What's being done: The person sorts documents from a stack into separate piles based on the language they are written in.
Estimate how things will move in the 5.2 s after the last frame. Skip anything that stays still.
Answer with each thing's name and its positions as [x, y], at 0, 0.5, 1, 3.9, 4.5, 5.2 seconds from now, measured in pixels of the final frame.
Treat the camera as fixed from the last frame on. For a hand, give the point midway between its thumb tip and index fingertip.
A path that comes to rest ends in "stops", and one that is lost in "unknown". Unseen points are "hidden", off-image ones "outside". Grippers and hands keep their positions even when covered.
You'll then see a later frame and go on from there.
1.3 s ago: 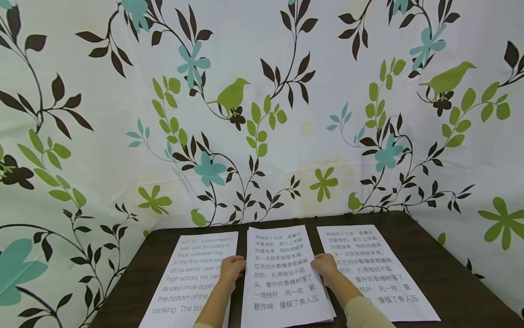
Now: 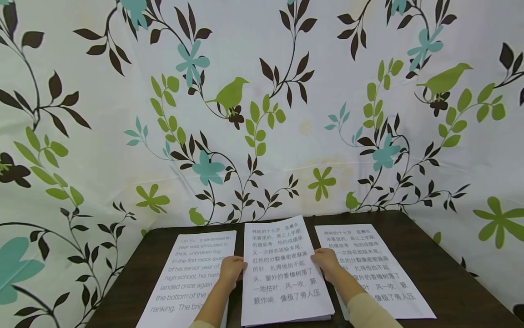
white sheet with Chinese text: [282, 263] [295, 256] [314, 250] [369, 262] [368, 267] [366, 268]
left hand: [243, 267] [256, 256] [274, 249] [335, 265] [330, 268] [331, 268]
right hand: [311, 261] [327, 251] [346, 244] [406, 259] [405, 262] [406, 251]

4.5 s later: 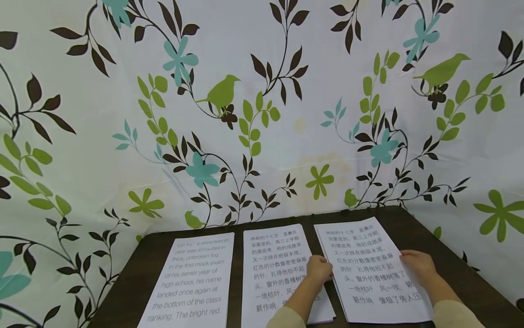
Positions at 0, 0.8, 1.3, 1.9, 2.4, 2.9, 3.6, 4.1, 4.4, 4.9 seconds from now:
left hand: [330, 268] [331, 269] [309, 259] [282, 251] [261, 251] [244, 258] [239, 264] [240, 264] [239, 264] [239, 260]
right hand: [406, 259] [407, 248] [399, 235] [372, 227] [347, 227] [327, 236] [316, 253] [313, 256] stops

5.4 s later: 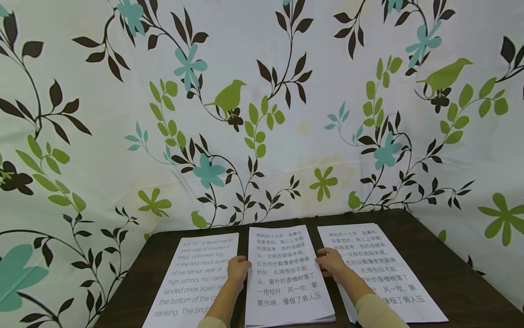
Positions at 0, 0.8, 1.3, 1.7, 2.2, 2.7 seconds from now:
white sheet with Chinese text: [285, 270] [285, 269] [288, 262] [296, 258] [313, 255] [328, 256]
left hand: [244, 265] [247, 271] [248, 265] [256, 261] [272, 257] [288, 257]
right hand: [317, 261] [315, 267] [319, 261] [328, 255] [346, 252] [364, 253]

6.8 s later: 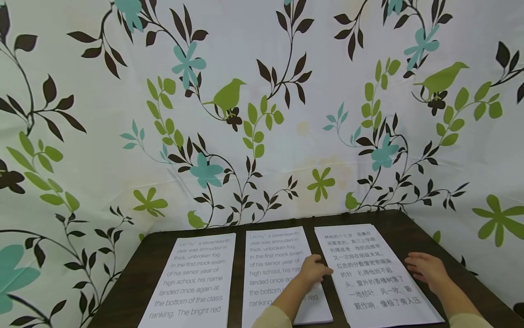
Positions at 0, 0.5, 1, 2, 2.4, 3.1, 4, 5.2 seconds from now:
left hand: [328, 269] [319, 265] [300, 259] [272, 257] [259, 259] [242, 264] [240, 266] [251, 277]
right hand: [412, 261] [403, 254] [382, 246] [343, 242] [331, 246] [321, 258] [316, 260] [317, 264]

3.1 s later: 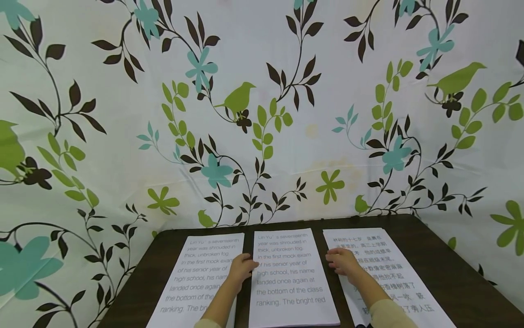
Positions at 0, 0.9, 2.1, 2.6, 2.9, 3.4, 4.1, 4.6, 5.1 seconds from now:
white sheet with English text: [289, 275] [289, 273] [292, 273] [283, 266] [271, 259] [246, 256] [217, 259] [211, 263] [204, 270]
left hand: [250, 264] [248, 265] [259, 277] [248, 268] [235, 262] [208, 258] [177, 262] [169, 267] [163, 275]
right hand: [328, 260] [323, 262] [324, 267] [315, 261] [304, 254] [280, 250] [251, 255] [244, 263] [236, 270]

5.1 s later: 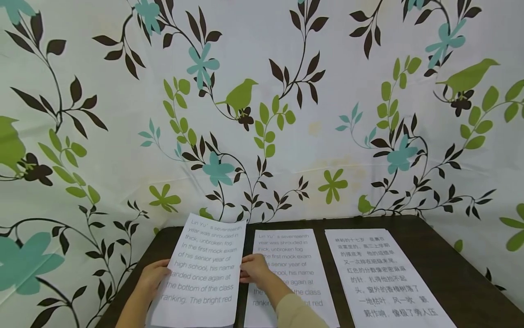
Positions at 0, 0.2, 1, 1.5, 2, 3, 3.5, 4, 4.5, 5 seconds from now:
left hand: [163, 272] [163, 275] [162, 276] [158, 273] [166, 265] [207, 256] [226, 257] [239, 263] [243, 265] [246, 264]
right hand: [236, 269] [234, 272] [235, 278] [242, 273] [258, 264] [305, 255] [317, 258] [323, 262] stops

